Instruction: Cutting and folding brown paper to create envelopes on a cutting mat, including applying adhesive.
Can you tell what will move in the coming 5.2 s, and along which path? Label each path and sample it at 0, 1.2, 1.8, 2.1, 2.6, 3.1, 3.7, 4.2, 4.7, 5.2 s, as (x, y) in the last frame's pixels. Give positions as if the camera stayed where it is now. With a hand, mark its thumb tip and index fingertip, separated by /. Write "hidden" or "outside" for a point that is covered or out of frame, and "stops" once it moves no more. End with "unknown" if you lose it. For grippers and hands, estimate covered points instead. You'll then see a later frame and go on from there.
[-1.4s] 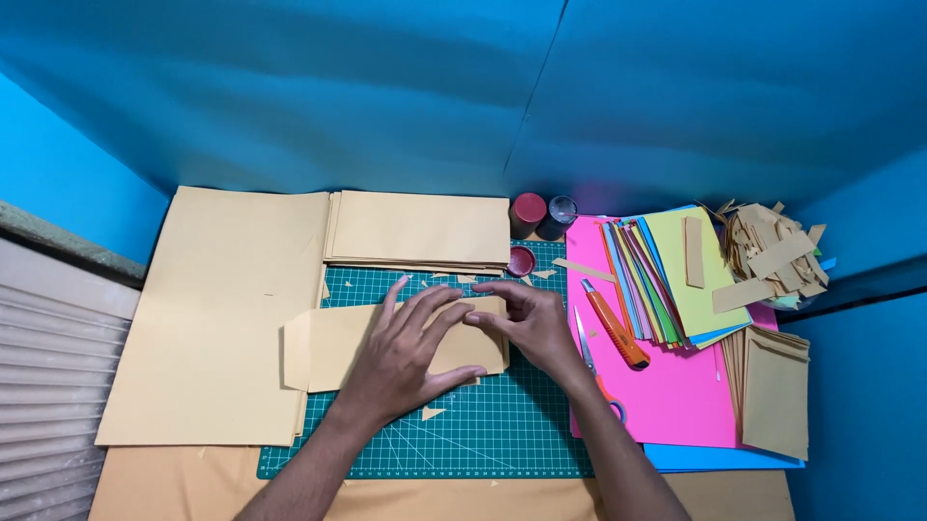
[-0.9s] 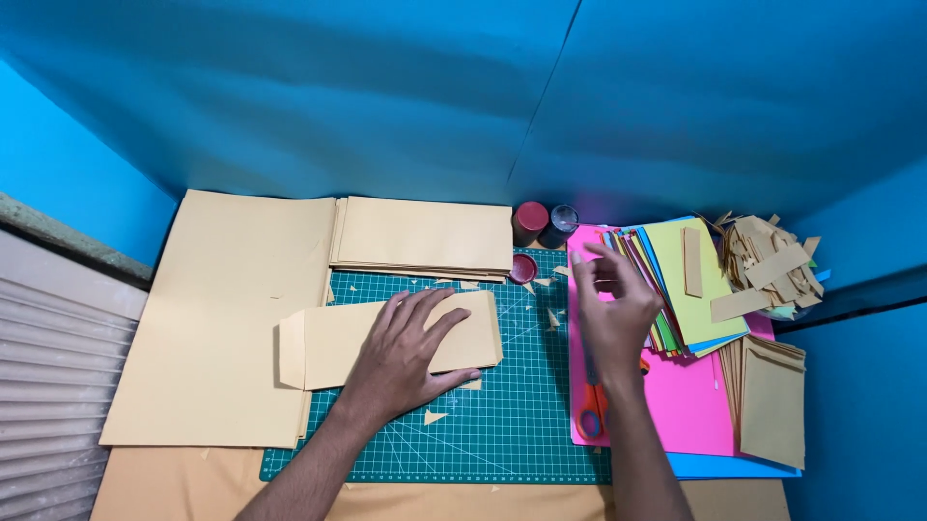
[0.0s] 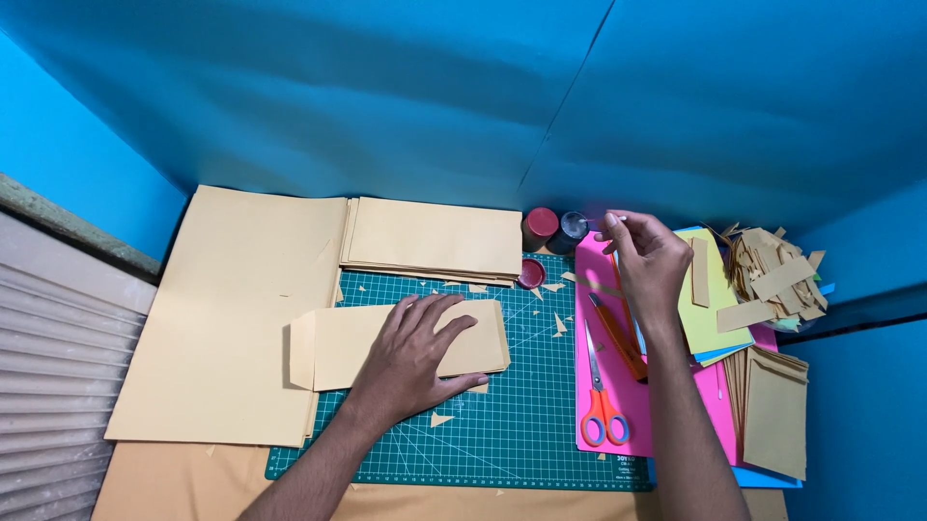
thin pink glue applicator stick: (603, 220) (523, 299) (521, 309) (522, 312) (522, 311) (521, 316) (522, 321) (521, 319) (522, 321) (522, 329)
left hand: (487, 379)/(474, 325) (491, 362)/(507, 337) (493, 363)/(506, 339) (492, 363)/(507, 338) (492, 363)/(505, 339) (491, 363)/(506, 339) (489, 363)/(503, 340) (491, 364)/(502, 346) stops
right hand: (611, 220)/(609, 214) (532, 309)/(533, 289) (522, 309)/(521, 302) (524, 312)/(522, 308) (523, 311)/(520, 305) (519, 319)/(516, 311) (521, 320)/(518, 316) (522, 320)/(518, 315) (522, 322)/(516, 319) (522, 333)/(517, 325)

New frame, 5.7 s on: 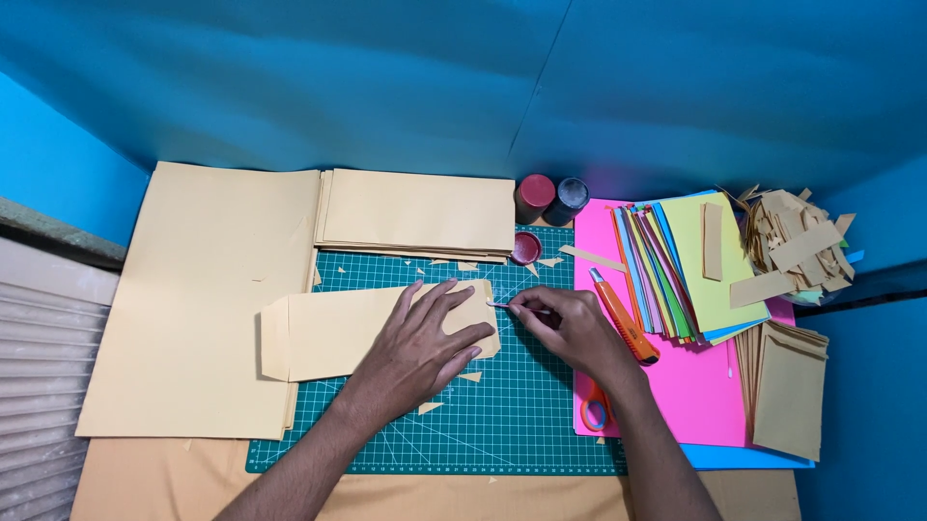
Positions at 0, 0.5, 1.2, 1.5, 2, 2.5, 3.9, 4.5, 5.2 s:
thin pink glue applicator stick: (514, 308) (514, 311) (516, 312) (516, 325) (521, 330) (524, 338) (523, 332) (522, 333) (518, 322)
left hand: (481, 351)/(494, 335) (481, 351)/(496, 335) (478, 352)/(482, 323) stops
right hand: (516, 313)/(510, 305) (515, 316)/(509, 309) (517, 319)/(512, 312) (517, 328)/(515, 325) (520, 332)/(515, 330) (523, 341)/(518, 338) (518, 336)/(515, 335) (518, 336)/(513, 333) (515, 322)/(510, 320)

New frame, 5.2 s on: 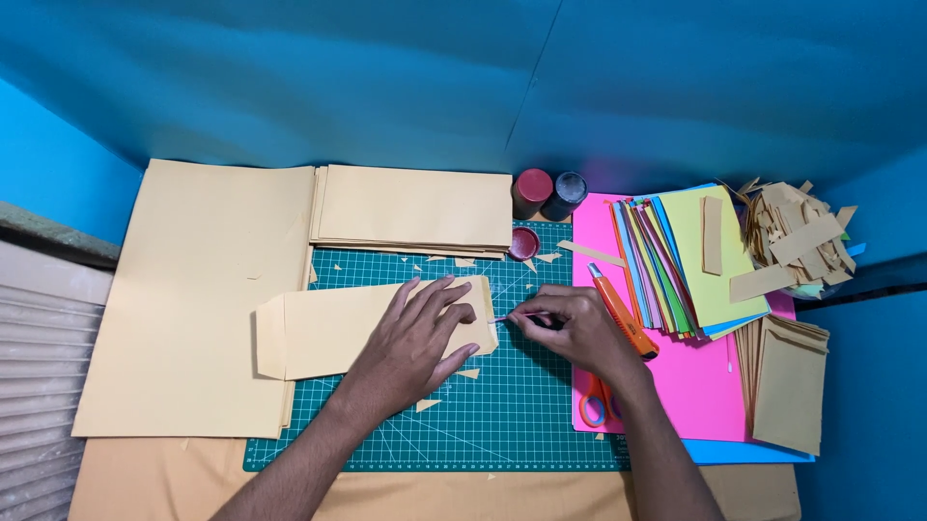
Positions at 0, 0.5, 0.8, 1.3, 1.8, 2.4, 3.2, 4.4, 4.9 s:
thin pink glue applicator stick: (516, 318) (520, 324) (519, 328) (522, 336) (598, 228) (591, 195) stops
left hand: (473, 349)/(474, 317) (473, 349)/(474, 317) (473, 350)/(474, 317) (473, 349)/(474, 316) (472, 343)/(476, 315) (472, 343)/(472, 308) (473, 354)/(477, 304) (467, 344)/(477, 310) (464, 350)/(461, 332)
right hand: (513, 318)/(508, 316) (514, 325)/(510, 323) (515, 330)/(510, 327) (516, 339)/(510, 338) (594, 231)/(591, 227) (614, 207)/(622, 182) (502, 315)/(495, 288) (488, 315)/(476, 289) (487, 319)/(478, 303)

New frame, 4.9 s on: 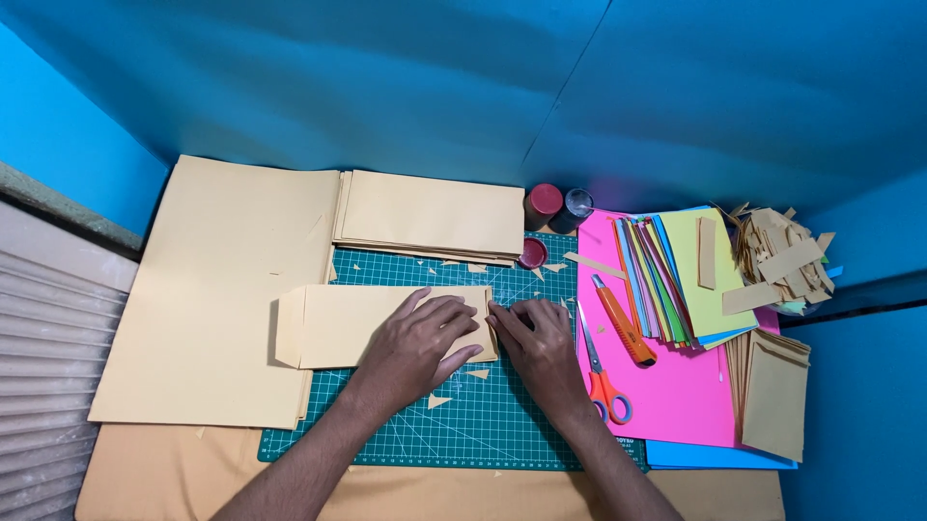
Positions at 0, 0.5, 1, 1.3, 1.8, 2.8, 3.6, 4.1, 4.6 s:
right hand: (498, 322)/(489, 307) (501, 331)/(493, 322) (502, 336)/(495, 324) (499, 339)/(492, 330) (495, 355)/(492, 328) (495, 325)/(487, 300) (498, 374)/(490, 330) (498, 357)/(493, 312) (487, 345)/(490, 301)

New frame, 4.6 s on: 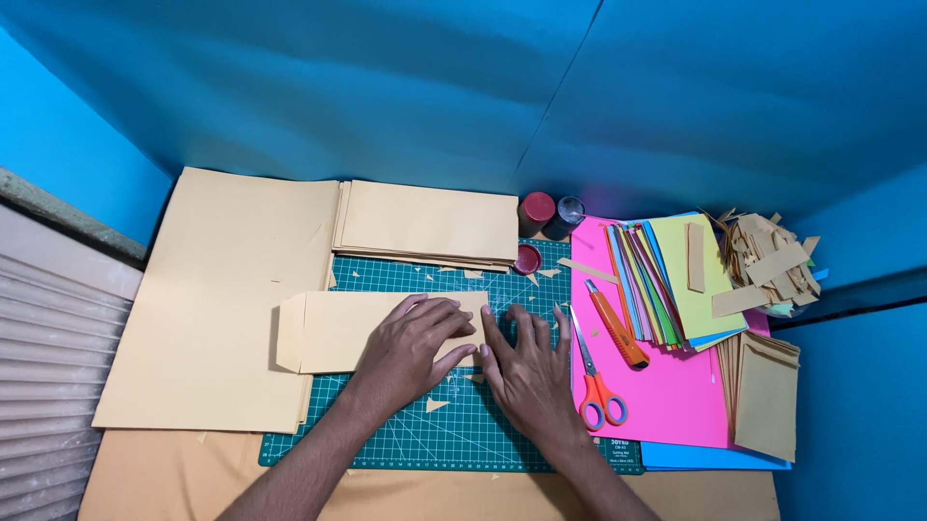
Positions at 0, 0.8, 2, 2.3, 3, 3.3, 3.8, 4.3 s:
brown paper envelope: (385, 331) (388, 335) (464, 258) (450, 275) (520, 242) (531, 261) (499, 277) (466, 343)
left hand: (473, 352)/(471, 326) (463, 347)/(480, 317) (400, 291)/(364, 259) (418, 281)/(391, 246) (447, 337)/(451, 301) (433, 319)/(440, 292) (420, 296)/(395, 250) (408, 293)/(391, 249)
right hand: (483, 349)/(485, 306) (509, 349)/(520, 339) (505, 312)/(503, 293) (485, 334)/(482, 310) (523, 282)/(529, 255) (538, 273)/(545, 248) (542, 277)/(564, 249) (525, 339)/(509, 307)

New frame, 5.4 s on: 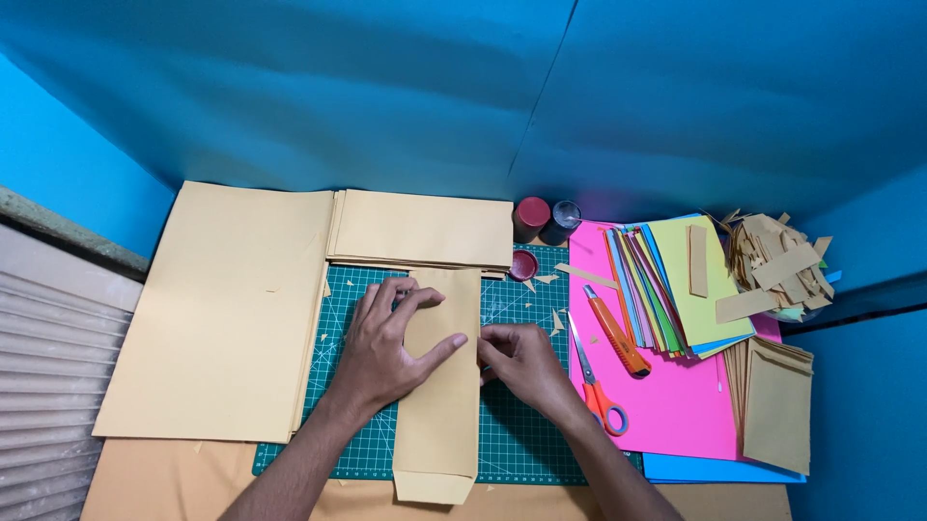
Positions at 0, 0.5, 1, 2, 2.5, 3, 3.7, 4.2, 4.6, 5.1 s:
brown paper envelope: (439, 385) (423, 397) (433, 393) stops
thin pink glue applicator stick: (588, 221) (588, 221) (588, 221) (586, 211) (591, 208) (520, 291) (499, 291) stops
left hand: (460, 338)/(439, 301) (464, 339)/(439, 305) (445, 333)/(462, 332) (460, 343)/(462, 335) (459, 344)/(463, 336) (455, 339)/(461, 326) stops
right hand: (467, 344)/(457, 340) (457, 347)/(462, 370) (464, 352)/(471, 365) (585, 213)/(581, 203) (600, 209)/(601, 202) (529, 292)/(527, 283) (504, 293)/(500, 286) stops

